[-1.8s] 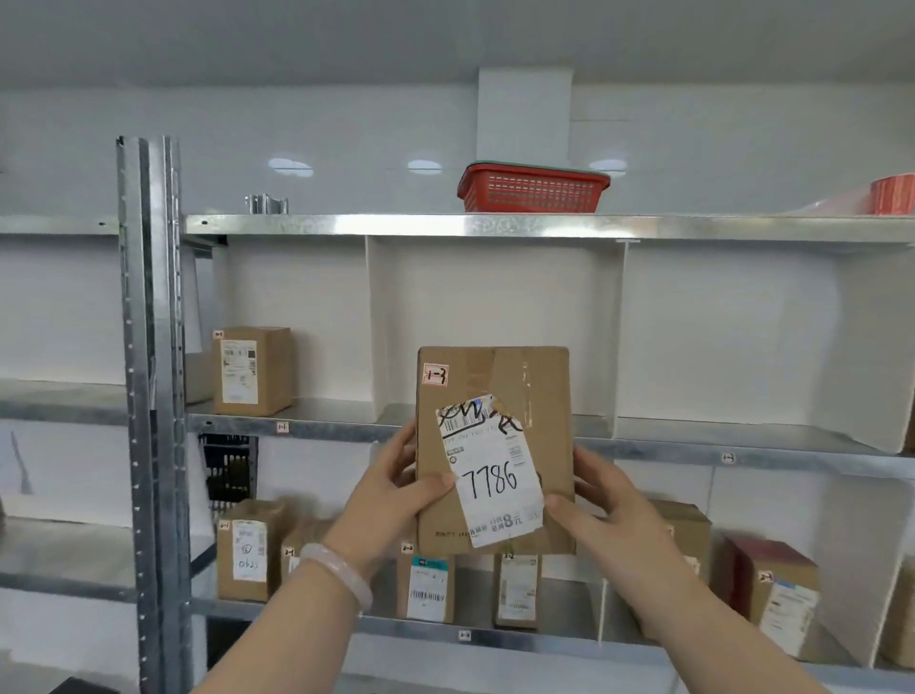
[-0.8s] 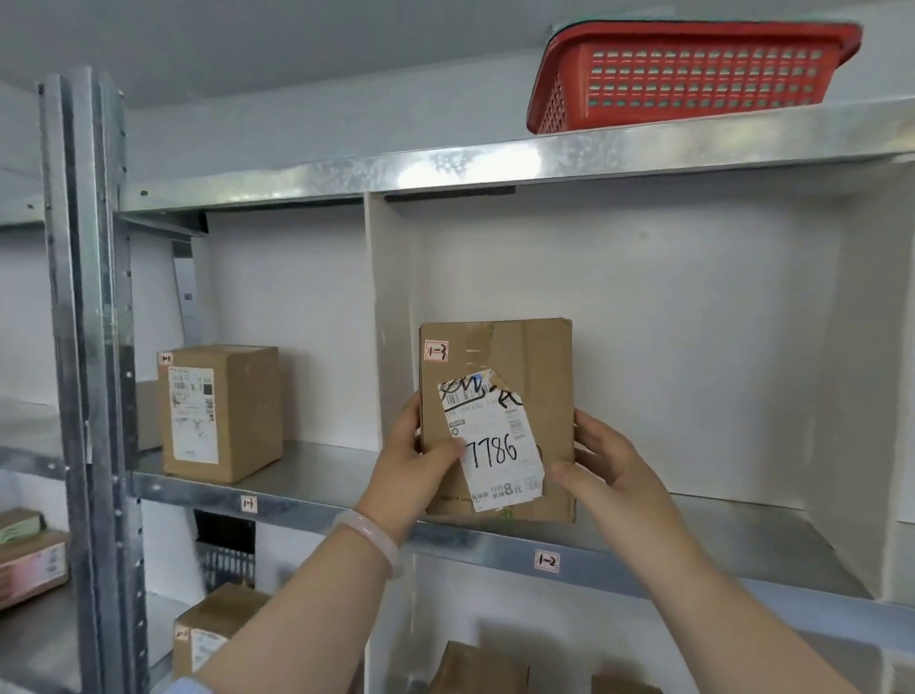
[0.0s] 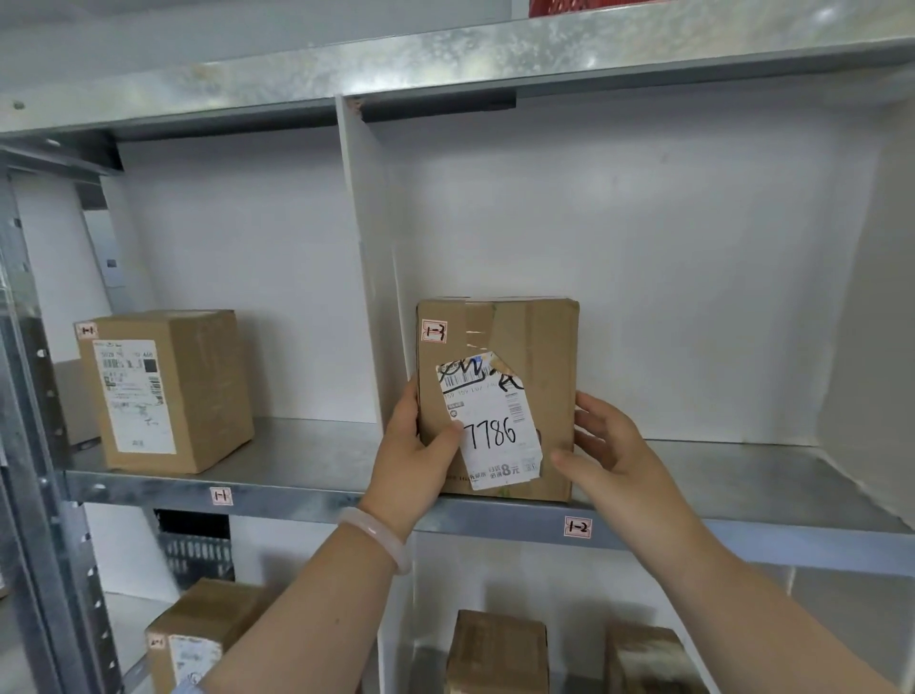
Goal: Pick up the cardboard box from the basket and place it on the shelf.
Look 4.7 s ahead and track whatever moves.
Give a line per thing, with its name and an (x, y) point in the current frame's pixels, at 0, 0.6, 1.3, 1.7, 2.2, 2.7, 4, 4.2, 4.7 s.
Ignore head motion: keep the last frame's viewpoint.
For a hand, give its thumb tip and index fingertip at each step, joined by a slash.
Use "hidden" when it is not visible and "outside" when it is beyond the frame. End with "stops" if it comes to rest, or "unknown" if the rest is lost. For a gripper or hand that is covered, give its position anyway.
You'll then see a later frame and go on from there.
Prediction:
left hand: (451, 426)/(442, 378) (421, 592)/(380, 506) unknown
right hand: (544, 450)/(565, 396) (465, 644)/(465, 526) unknown

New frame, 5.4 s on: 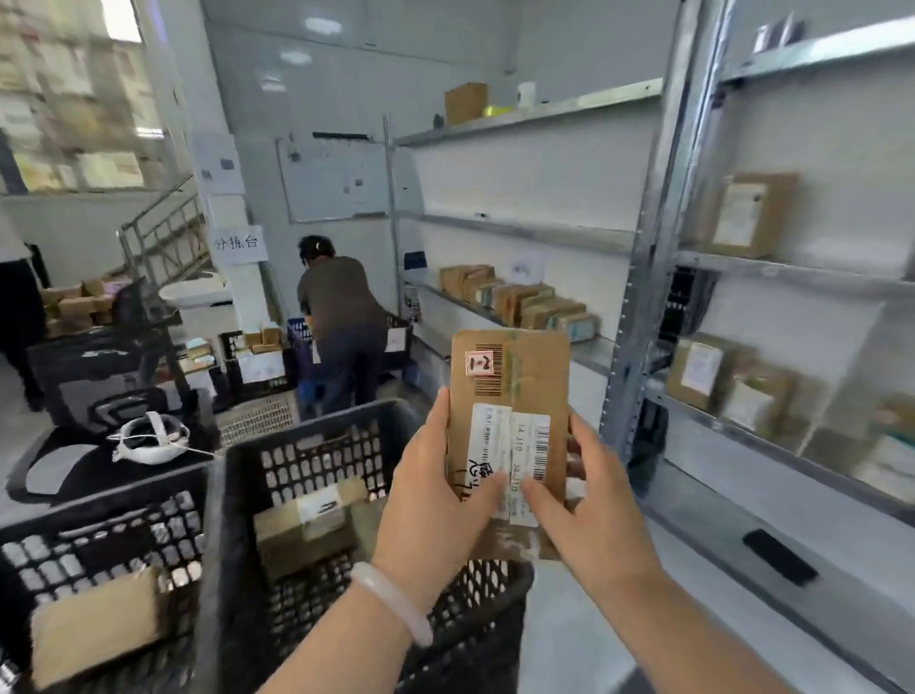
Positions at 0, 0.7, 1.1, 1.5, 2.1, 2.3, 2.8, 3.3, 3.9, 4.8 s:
narrow cardboard box with 1-2 sticker: (508, 444) outside outside outside outside outside outside outside outside hidden
left hand: (505, 473)/(444, 380) outside outside outside outside outside outside outside outside (481, 519)/(446, 470)
right hand: (517, 478)/(547, 405) outside outside outside outside outside outside outside outside (487, 519)/(470, 442)

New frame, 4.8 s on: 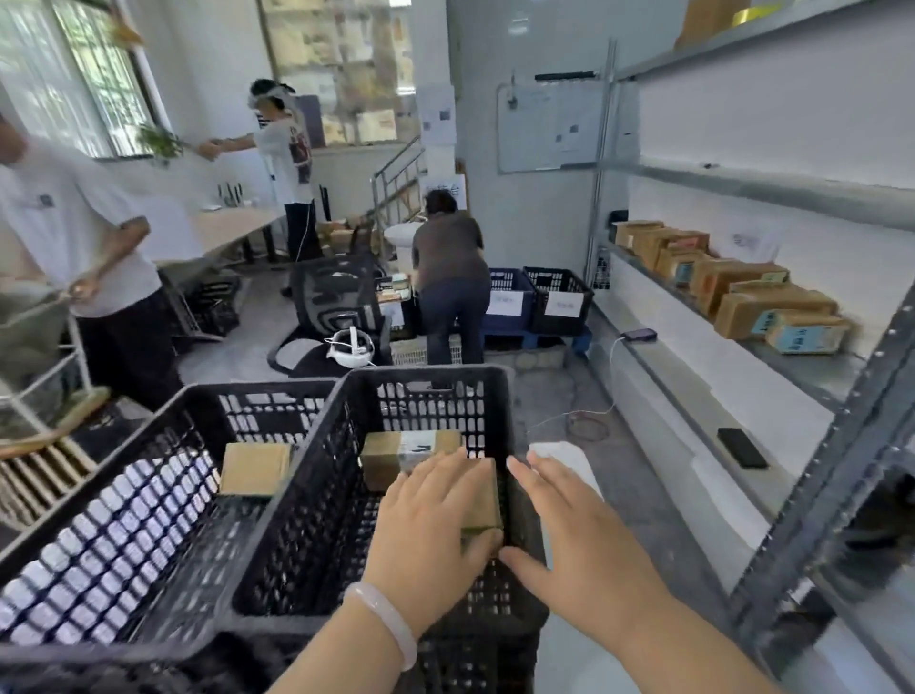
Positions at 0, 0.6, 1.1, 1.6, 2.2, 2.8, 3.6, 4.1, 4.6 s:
cardboard box with green tape: (480, 497) (480, 497) (480, 497) (469, 497) (447, 468) (431, 431) (424, 427) (498, 395) outside
left hand: (499, 534)/(489, 464) (440, 522)/(427, 469) (445, 496)/(437, 466) (448, 509)/(441, 496) (414, 465)/(418, 456) (414, 438)/(405, 432) (396, 438)/(389, 404) (469, 408)/(464, 364) (914, 644)/(900, 511)
right hand: (497, 539)/(509, 445) (438, 492)/(445, 429) (445, 488)/(467, 453) (459, 507)/(480, 492) (479, 457)/(475, 450) (455, 418)/(450, 420) (431, 439)/(459, 391) (507, 425)/(545, 381) outside

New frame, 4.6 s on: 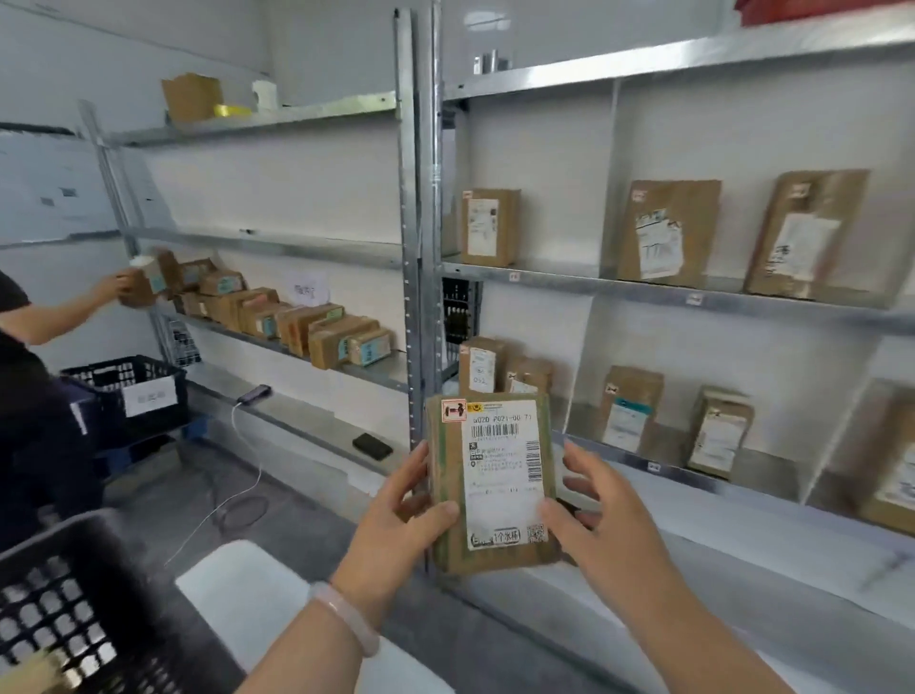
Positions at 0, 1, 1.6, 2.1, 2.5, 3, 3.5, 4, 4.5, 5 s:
cardboard box with green tape: (492, 482) outside outside outside outside outside stops
left hand: (462, 510)/(432, 442) outside outside outside outside outside (861, 407)/(822, 361) (668, 589)/(584, 532) outside outside
right hand: (537, 500)/(559, 438) outside outside outside outside outside outside/(888, 349) (726, 612)/(646, 491) outside outside/(16, 652)

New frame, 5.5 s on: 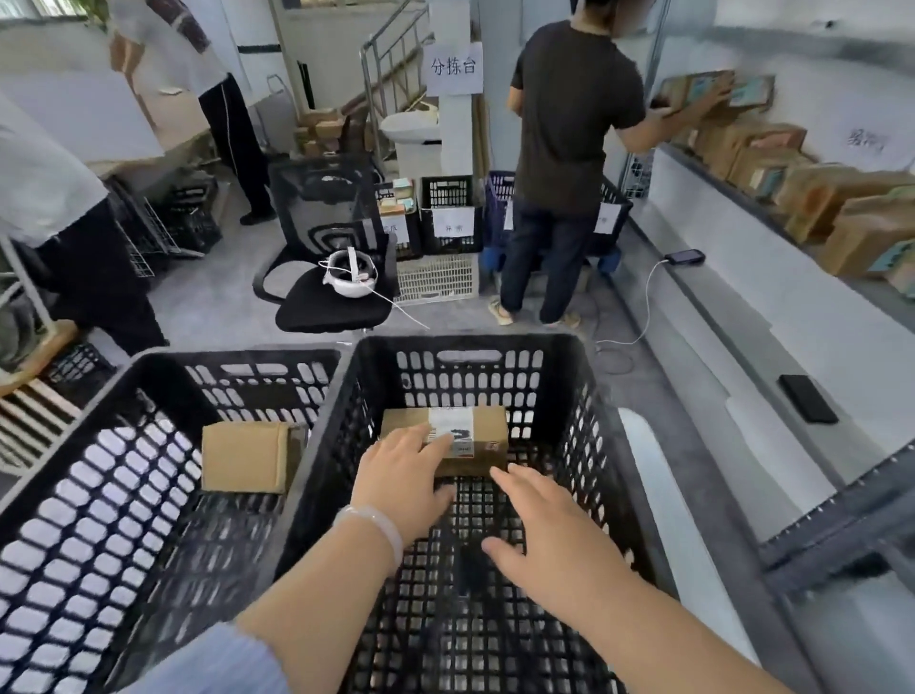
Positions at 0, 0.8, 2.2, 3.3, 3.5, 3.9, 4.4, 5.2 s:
long cardboard box with 1-1 sticker: (446, 438) (447, 441) outside hidden hidden hidden hidden hidden
left hand: (456, 479)/(452, 423) (432, 456)/(458, 412) outside/(886, 414) unknown
right hand: (482, 529)/(490, 453) (488, 528)/(502, 465) outside unknown

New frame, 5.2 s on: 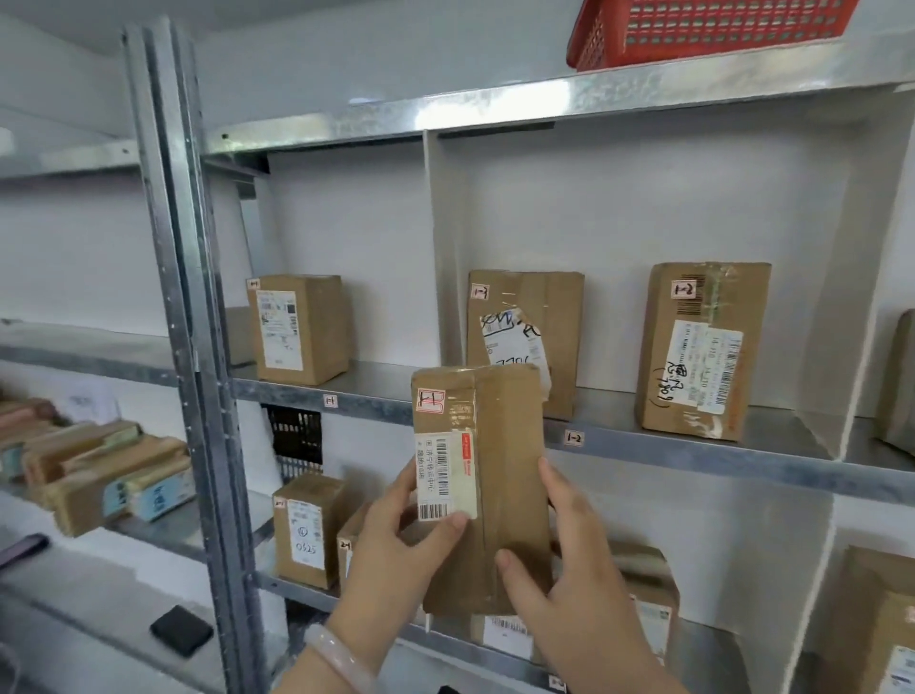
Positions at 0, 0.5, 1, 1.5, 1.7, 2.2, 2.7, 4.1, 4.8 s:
long cardboard box with 1-1 sticker: (482, 489) (376, 381) (385, 329) (389, 326) (391, 325) (393, 325) (393, 325) hidden hidden
left hand: (463, 512)/(437, 457) (356, 412)/(336, 370) (370, 349)/(359, 314) (376, 345)/(366, 312) (375, 346)/(369, 311) (342, 408)/(332, 365) (250, 625)/(221, 567) unknown
right hand: (489, 556)/(545, 464) (401, 457)/(426, 369) (383, 415)/(388, 357) (377, 417)/(382, 366) (370, 421)/(374, 369) (347, 456)/(357, 395) (278, 656)/(272, 549) unknown

